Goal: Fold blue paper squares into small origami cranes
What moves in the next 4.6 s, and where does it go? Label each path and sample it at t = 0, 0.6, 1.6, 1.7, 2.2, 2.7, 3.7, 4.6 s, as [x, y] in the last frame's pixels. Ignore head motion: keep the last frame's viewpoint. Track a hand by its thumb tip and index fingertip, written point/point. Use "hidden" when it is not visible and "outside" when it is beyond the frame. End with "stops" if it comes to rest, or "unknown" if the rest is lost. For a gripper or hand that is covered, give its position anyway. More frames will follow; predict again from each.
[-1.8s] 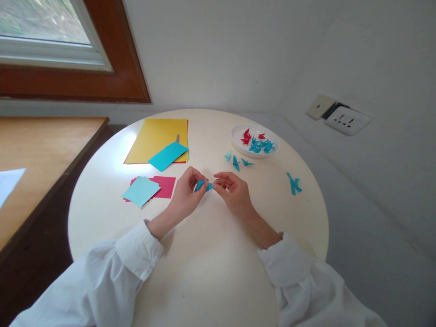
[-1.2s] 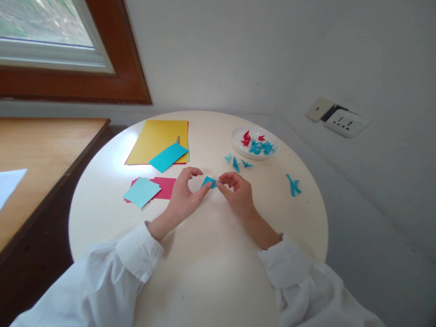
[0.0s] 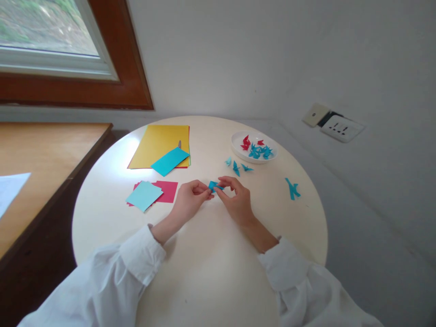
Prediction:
left hand: [215, 190]/[208, 192] [213, 188]/[203, 182] [208, 189]/[205, 181] [209, 189]/[204, 182] [205, 194]/[206, 182] [207, 192]/[209, 188] [214, 188]/[208, 185] [211, 188]/[206, 183]
right hand: [216, 188]/[218, 179] [215, 191]/[211, 181] [212, 190]/[205, 189] [213, 191]/[205, 188] [216, 185]/[215, 182] [215, 189]/[214, 190] [215, 187]/[217, 190] [217, 186]/[227, 175]

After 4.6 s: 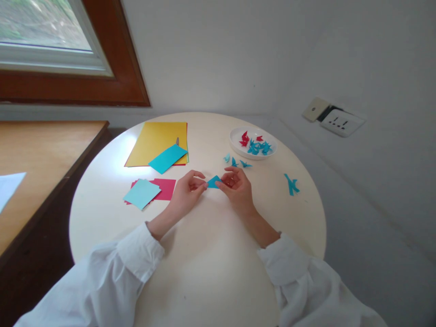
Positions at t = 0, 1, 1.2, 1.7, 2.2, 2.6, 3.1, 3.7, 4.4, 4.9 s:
partly folded blue paper crane: [213, 183] [217, 185] [217, 186] [217, 184] [210, 190] [213, 189] [217, 188] [218, 189] stops
left hand: [210, 184]/[204, 180] [210, 185]/[210, 191] [211, 185]/[209, 191] [212, 185]/[210, 184] [210, 185]/[208, 188] [210, 185]/[208, 189] [211, 186]/[210, 189] [211, 190]/[210, 193] [211, 191]/[209, 189] [210, 191]/[207, 189]
right hand: [216, 182]/[225, 171] [213, 185]/[217, 183] [213, 185]/[217, 182] [213, 187]/[216, 185] [212, 189]/[218, 190] [214, 187]/[213, 187] [216, 186]/[216, 188] [214, 187]/[216, 191] [216, 189]/[216, 192] [217, 190]/[217, 194]

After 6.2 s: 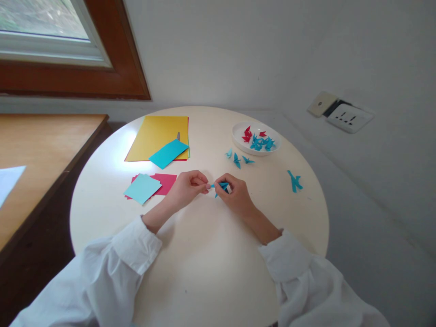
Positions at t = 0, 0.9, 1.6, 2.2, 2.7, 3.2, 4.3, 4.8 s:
partly folded blue paper crane: [220, 185] [220, 187] [216, 184] [215, 183] [211, 181] [208, 180] [206, 183] [206, 184]
right hand: [216, 185]/[217, 188] [215, 187]/[216, 190] [215, 183]/[215, 182] [213, 183]/[213, 187] [214, 180]/[213, 182] [214, 180]/[215, 179] [213, 182]/[214, 186] [212, 184]/[215, 188]

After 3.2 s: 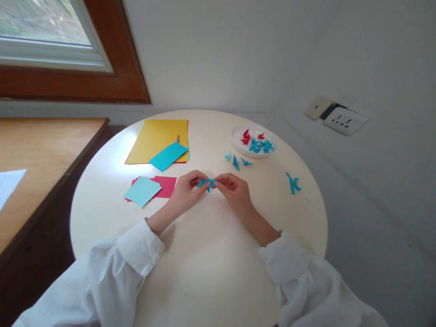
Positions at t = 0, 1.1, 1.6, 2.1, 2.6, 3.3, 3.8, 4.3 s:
left hand: [212, 184]/[209, 183] [208, 184]/[205, 186] [208, 185]/[205, 187] [207, 186]/[204, 186] [207, 184]/[200, 182] [208, 179]/[203, 176] [204, 181]/[204, 178] [209, 181]/[204, 179]
right hand: [214, 183]/[214, 182] [213, 185]/[214, 188] [212, 187]/[215, 191] [211, 187]/[216, 191] [211, 184]/[215, 180] [213, 182]/[213, 185] [213, 182]/[214, 185] [213, 182]/[214, 181]

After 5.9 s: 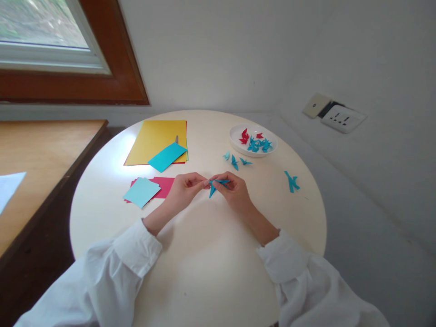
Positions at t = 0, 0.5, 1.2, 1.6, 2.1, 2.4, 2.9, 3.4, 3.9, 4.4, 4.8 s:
left hand: [211, 182]/[209, 188] [211, 185]/[208, 189] [207, 194]/[206, 194] [208, 194]/[205, 194] [210, 190]/[205, 188] [212, 191]/[205, 189] [210, 191]/[204, 190] [209, 190]/[204, 196] [207, 192]/[205, 200] [212, 190]/[209, 200] [214, 186]/[211, 195]
right hand: [211, 182]/[215, 183] [213, 183]/[216, 184] [213, 188]/[214, 192] [212, 188]/[216, 193] [213, 188]/[216, 192] [212, 189]/[216, 193] [212, 190]/[215, 193] [213, 188]/[216, 191] [213, 188]/[215, 190] [212, 186]/[212, 187] [212, 184]/[213, 185]

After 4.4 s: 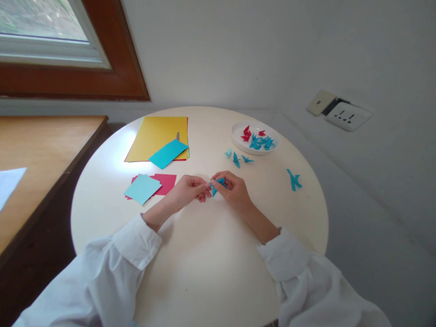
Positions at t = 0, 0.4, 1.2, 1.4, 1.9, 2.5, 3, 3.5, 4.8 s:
partly folded blue paper crane: [216, 184] [215, 183] [217, 182] [214, 182] [215, 179] [217, 178] [216, 179] [214, 178] [206, 177]
left hand: [214, 186]/[211, 196] [216, 182]/[212, 191] [216, 182]/[215, 185] [215, 181]/[214, 185] [215, 180]/[213, 185] [215, 181]/[214, 183] [215, 180]/[213, 184] [217, 181]/[216, 180] [206, 177]/[202, 167]

